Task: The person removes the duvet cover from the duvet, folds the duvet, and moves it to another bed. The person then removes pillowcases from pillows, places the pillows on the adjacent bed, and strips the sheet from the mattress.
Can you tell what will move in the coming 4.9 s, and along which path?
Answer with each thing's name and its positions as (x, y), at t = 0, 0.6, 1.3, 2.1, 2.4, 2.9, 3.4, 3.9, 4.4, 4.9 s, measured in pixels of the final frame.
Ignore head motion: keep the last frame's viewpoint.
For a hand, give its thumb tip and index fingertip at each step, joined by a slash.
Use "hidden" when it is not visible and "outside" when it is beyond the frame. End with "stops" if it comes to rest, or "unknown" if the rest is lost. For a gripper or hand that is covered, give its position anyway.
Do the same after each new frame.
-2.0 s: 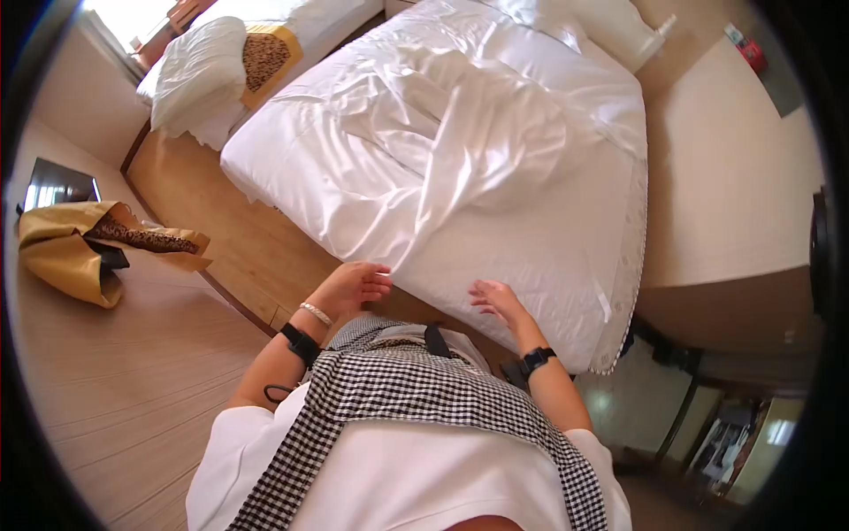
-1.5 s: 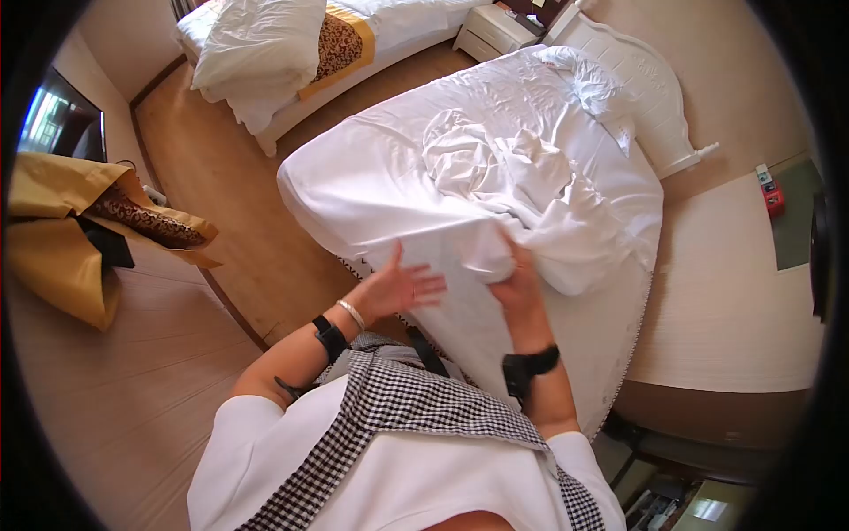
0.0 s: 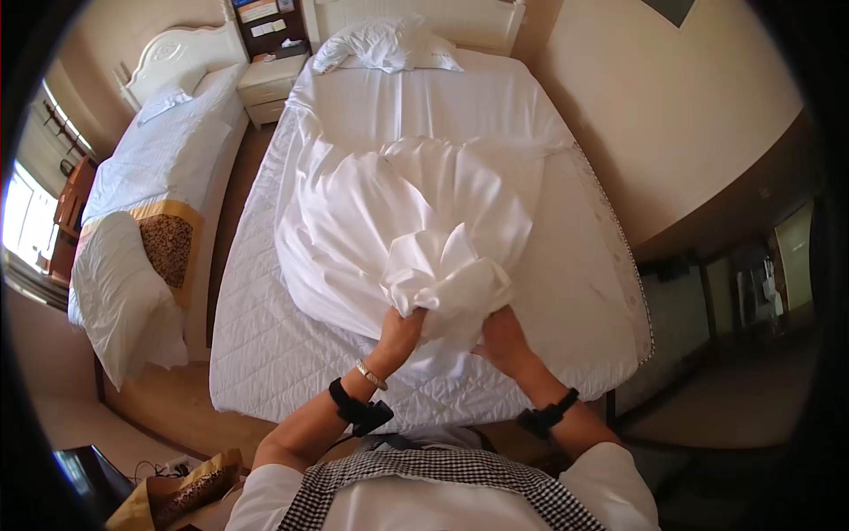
white bed sheet: (411, 226) outside (593, 448) (567, 179) (554, 180) (665, 274) (597, 415) (622, 318) (537, 252) (554, 392)
white pillow: (378, 46) (371, 94) (427, 115) (433, 81) (433, 81) (456, 105) (475, 206) (440, 165) (440, 165) (513, 184)
white pillow: hidden hidden hidden hidden hidden hidden (575, 202) (545, 184) stops
white pillowcase: (378, 46) (371, 94) (427, 115) (433, 81) (433, 81) (456, 105) (475, 206) (440, 165) (440, 165) (513, 184)
white pillowcase: hidden hidden hidden hidden hidden hidden (575, 202) (545, 184) stops
left hand: (424, 303)/(426, 294) outside (495, 372)/(498, 365) (431, 250)/(418, 202) (463, 244)/(461, 234) (497, 330)/(489, 325) (572, 448)/(582, 437) (519, 368)/(503, 360) (467, 358)/(454, 344) (384, 345)/(397, 337)
right hand: (466, 339)/(475, 293) (493, 504)/(499, 491) (694, 365)/(693, 335) (554, 279)/(570, 241) (541, 263)/(549, 245) (591, 317)/(590, 303) (665, 347)/(666, 332) (507, 266)/(509, 261) (475, 177)/(472, 177) (579, 159)/(559, 159)

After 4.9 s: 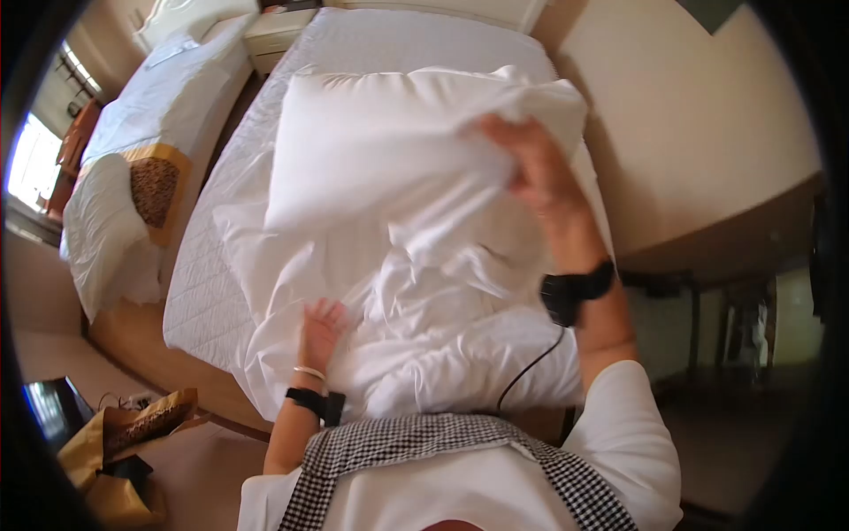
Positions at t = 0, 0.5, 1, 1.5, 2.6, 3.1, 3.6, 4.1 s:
white pillow: (411, 146) (449, 382) (465, 374) (588, 436) (366, 447) (479, 392) (588, 400) (553, 362)
white pillowcase: (411, 146) (449, 381) (465, 374) (589, 426) (322, 285) (339, 360) (414, 261) (546, 290)
left hand: (309, 306)/(328, 300) (369, 324)/(356, 310) (336, 339)/(330, 347) (345, 267)/(327, 259) (269, 249)/(283, 233) (334, 364)/(341, 357) (499, 398)/(523, 380) (481, 357)/(493, 334)
right hand: (503, 123)/(481, 123) (563, 361)/(545, 363) (604, 404)/(601, 398) (721, 482)/(731, 447) outside (600, 454)/(597, 438) unknown

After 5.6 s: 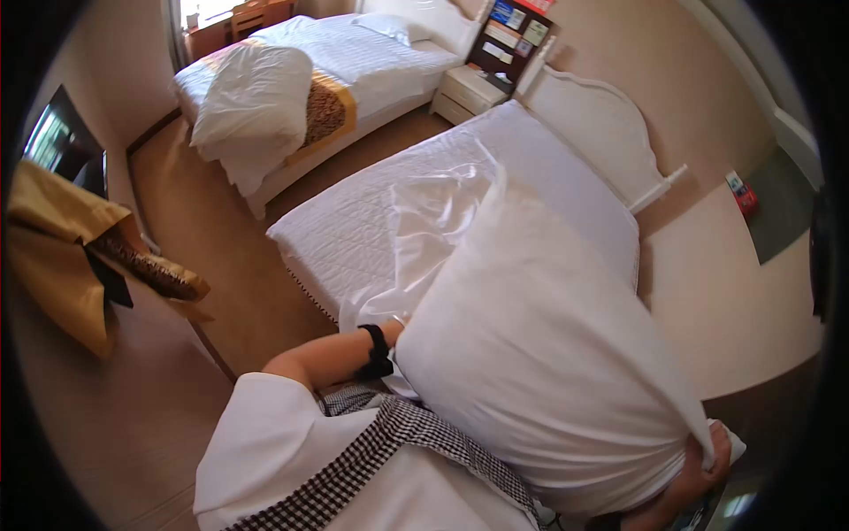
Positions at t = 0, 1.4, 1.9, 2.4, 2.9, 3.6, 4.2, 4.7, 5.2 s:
white pillow: (544, 352) (237, 75) (235, 92) stops
white pillow: (546, 255) (546, 255) (546, 255) (546, 255) (546, 255) (546, 255) (546, 255) (555, 249) (455, 338)
white pillowcase: (546, 255) (546, 255) (546, 255) (546, 255) (546, 255) (546, 255) (546, 255) (555, 249) (455, 338)
left hand: (445, 309)/(456, 314) (163, 154)/(177, 150) (203, 146)/(215, 150) (243, 210)/(257, 222) (395, 371)/(411, 361) (396, 372)/(411, 364) (388, 375)/(398, 359) (416, 330)/(413, 284) (337, 315)/(338, 306)
right hand: (698, 437)/(713, 425) (256, 54)/(271, 54) (295, 167)/(304, 169) (386, 287)/(394, 288) (497, 323)/(494, 327) (613, 232)/(607, 241) (528, 292)/(515, 297) (636, 247)/(624, 250) (510, 293)/(510, 304)

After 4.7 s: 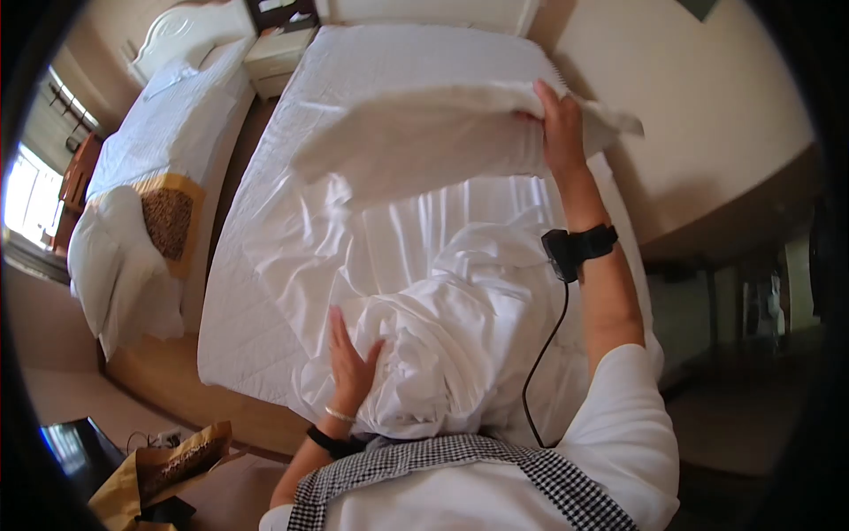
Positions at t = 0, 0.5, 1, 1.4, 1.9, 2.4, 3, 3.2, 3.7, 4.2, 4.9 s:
white pillow: (451, 135) (422, 329) (462, 360) (453, 355) (448, 362) (445, 353) (447, 349) (488, 291) (449, 344) (441, 411) (487, 346)
white pillowcase: (451, 135) (422, 329) (462, 360) (453, 355) (448, 362) (445, 353) (447, 349) (488, 291) (430, 333) (415, 397) (383, 368)
left hand: (380, 346)/(338, 315) (305, 410)/(302, 394) (327, 410)/(325, 407) (329, 410)/(325, 411) (294, 396)/(310, 394) (312, 368)/(311, 376) (303, 368)/(312, 373) (305, 336)/(294, 323) (290, 375)/(306, 362) (383, 382)/(413, 361) (345, 391)/(367, 362)
right hand: (538, 84)/(523, 95) (412, 293)/(427, 291) unknown

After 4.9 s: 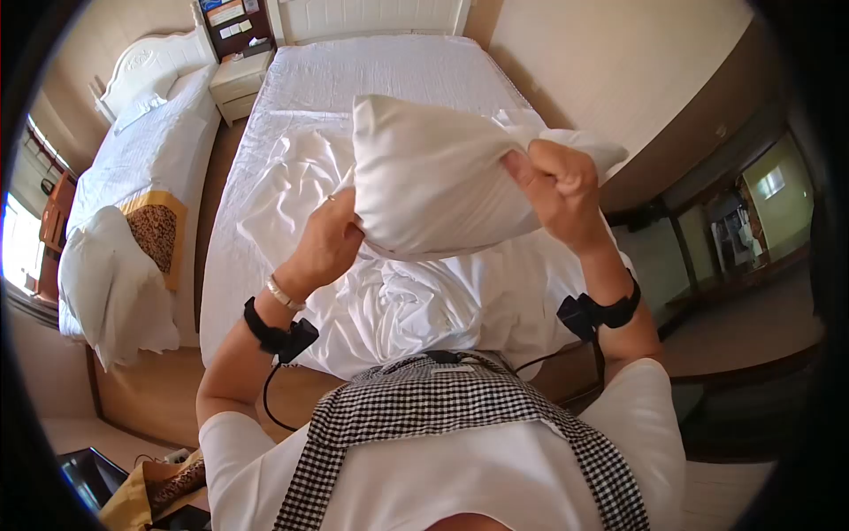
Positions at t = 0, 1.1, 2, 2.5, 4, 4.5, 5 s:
white pillow: (451, 179) (501, 269) (480, 238) (570, 135) (75, 278) stops
white pillowcase: (378, 246) (407, 227) (379, 159) (423, 247) hidden hidden hidden
left hand: (351, 238)/(367, 205) (427, 277)/(425, 268) (394, 146)/(387, 157) (466, 289)/(465, 270) (70, 300)/(75, 296) (75, 300)/(78, 299) (157, 305)/(169, 308)
right hand: (510, 161)/(548, 182) (584, 284)/(590, 285) (554, 259)/(564, 252) (692, 176)/(697, 165) (83, 297)/(80, 288) (210, 372)/(218, 371) (339, 435)/(343, 434)

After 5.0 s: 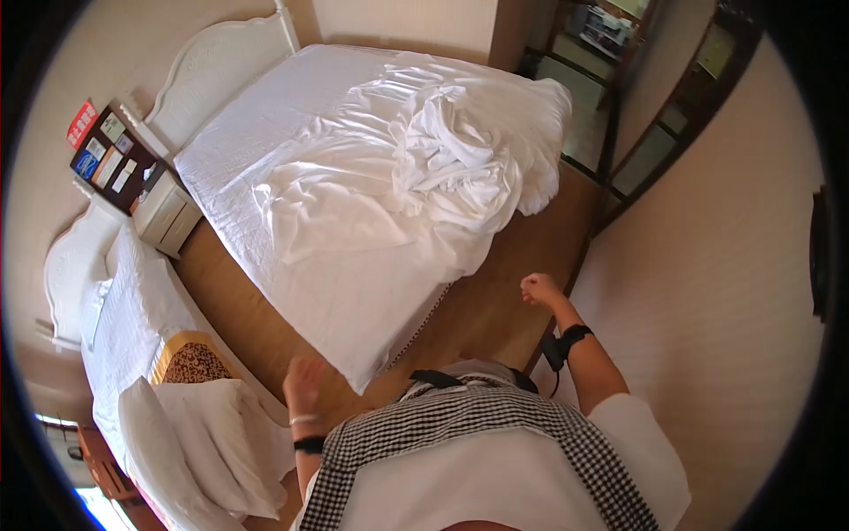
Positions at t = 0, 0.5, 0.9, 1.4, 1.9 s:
white bed sheet: (424, 166) (424, 166) (452, 152) (454, 153) (422, 169)
left hand: (290, 362)/(300, 359) (388, 237)/(394, 251) (442, 160)/(439, 163) (486, 167)/(484, 168) (414, 283)/(415, 273)
right hand: (521, 285)/(520, 286) (550, 210)/(547, 216) (559, 153)/(565, 167) (546, 101)/(542, 99) (521, 257)/(520, 265)

